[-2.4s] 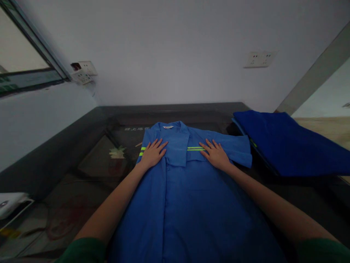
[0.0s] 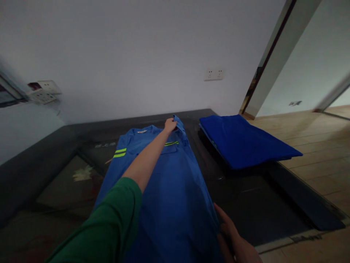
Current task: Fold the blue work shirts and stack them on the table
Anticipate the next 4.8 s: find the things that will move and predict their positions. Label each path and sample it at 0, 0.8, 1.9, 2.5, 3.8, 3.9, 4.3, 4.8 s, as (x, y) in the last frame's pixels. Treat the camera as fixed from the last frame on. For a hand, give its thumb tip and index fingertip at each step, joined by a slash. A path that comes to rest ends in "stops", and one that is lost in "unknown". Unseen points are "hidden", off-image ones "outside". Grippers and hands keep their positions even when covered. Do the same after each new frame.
blue work shirt with yellow reflective stripes: (160, 181) (143, 187) (141, 187) (139, 192) (143, 174) (143, 174) (144, 175) (144, 177)
left hand: (178, 124)/(178, 123) (131, 135)/(130, 134) outside outside (134, 158)/(140, 152) (134, 158)/(140, 154) (133, 159)/(139, 157) (134, 158)/(136, 157)
right hand: (214, 234)/(209, 207) outside outside outside (158, 132)/(157, 128) (157, 131)/(156, 129) (159, 128)/(158, 129) (157, 132)/(157, 132)

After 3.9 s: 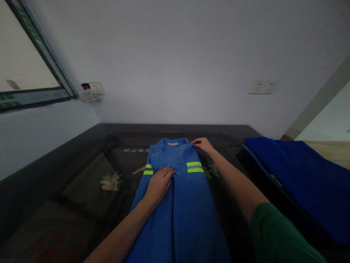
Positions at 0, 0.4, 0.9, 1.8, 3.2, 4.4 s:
blue work shirt with yellow reflective stripes: (174, 197) (174, 197) (174, 201) (174, 206) (176, 211) (175, 222)
left hand: (170, 178)/(176, 173) (169, 178)/(174, 176) (170, 178)/(172, 176) (169, 185)/(170, 187) (174, 255)/(179, 217) outside/(192, 238)
right hand: (193, 146)/(192, 143) (194, 142)/(193, 143) (192, 146)/(191, 146) (173, 176)/(174, 179) (170, 173)/(167, 172) (171, 196)/(169, 180)

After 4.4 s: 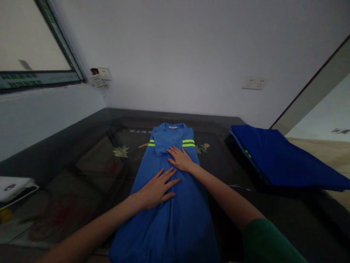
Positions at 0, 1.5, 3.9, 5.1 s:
blue work shirt with yellow reflective stripes: (171, 174) (176, 197) hidden (180, 176)
left hand: (175, 195)/(181, 180) outside unknown
right hand: (169, 160)/(167, 150) outside unknown

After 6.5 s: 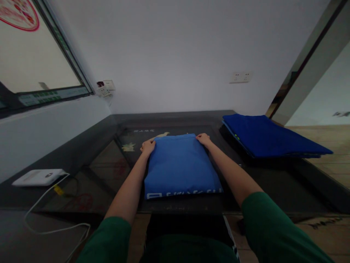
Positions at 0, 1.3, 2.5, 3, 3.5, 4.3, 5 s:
left hand: (154, 142)/(154, 142) (169, 148)/(169, 141) (149, 184)/(151, 179) (150, 186)/(149, 180) (148, 183)/(150, 178) (176, 174)/(179, 165) (166, 177)/(165, 165)
right hand: (196, 137)/(196, 138) (185, 145)/(184, 139) (213, 178)/(211, 171) (216, 178)/(215, 171) (214, 173)/(211, 170) (187, 171)/(183, 162) (200, 174)/(202, 161)

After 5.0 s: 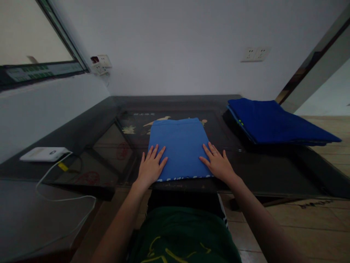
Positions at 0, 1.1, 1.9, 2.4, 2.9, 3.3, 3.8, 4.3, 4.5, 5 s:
blue work shirt with yellow reflective stripes: (179, 147) (180, 147) (181, 149) (178, 149) (218, 121) (288, 87) (272, 121) (271, 121) (272, 120) (266, 120)
left hand: (166, 158)/(165, 148) (165, 158)/(164, 148) (155, 127)/(156, 126) (157, 127)/(159, 125) (189, 96)/(189, 88) (247, 58)/(246, 49) (240, 109)/(231, 102) (239, 110)/(238, 102) (240, 109)/(239, 101) (282, 127)/(284, 119)
right hand: (200, 157)/(202, 145) (201, 157)/(204, 145) (218, 159)/(217, 152) (212, 162)/(206, 157) (266, 126)/(255, 118) outside (325, 127)/(321, 125) (321, 128)/(322, 125) (323, 130)/(324, 128) (298, 129)/(295, 126)

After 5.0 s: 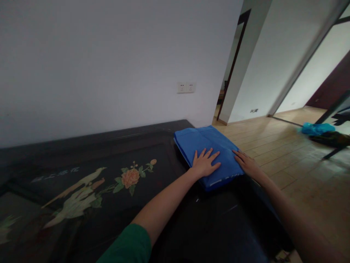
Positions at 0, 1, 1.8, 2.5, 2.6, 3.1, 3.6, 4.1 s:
blue work shirt with yellow reflective stripes: (209, 153) (215, 170) stops
left hand: (222, 164)/(221, 153) (103, 209)/(110, 211) (107, 231)/(105, 241) (107, 235)/(108, 242) stops
right hand: (235, 156)/(232, 151) (119, 209)/(114, 208) (112, 232)/(107, 231) (112, 235)/(110, 234) stops

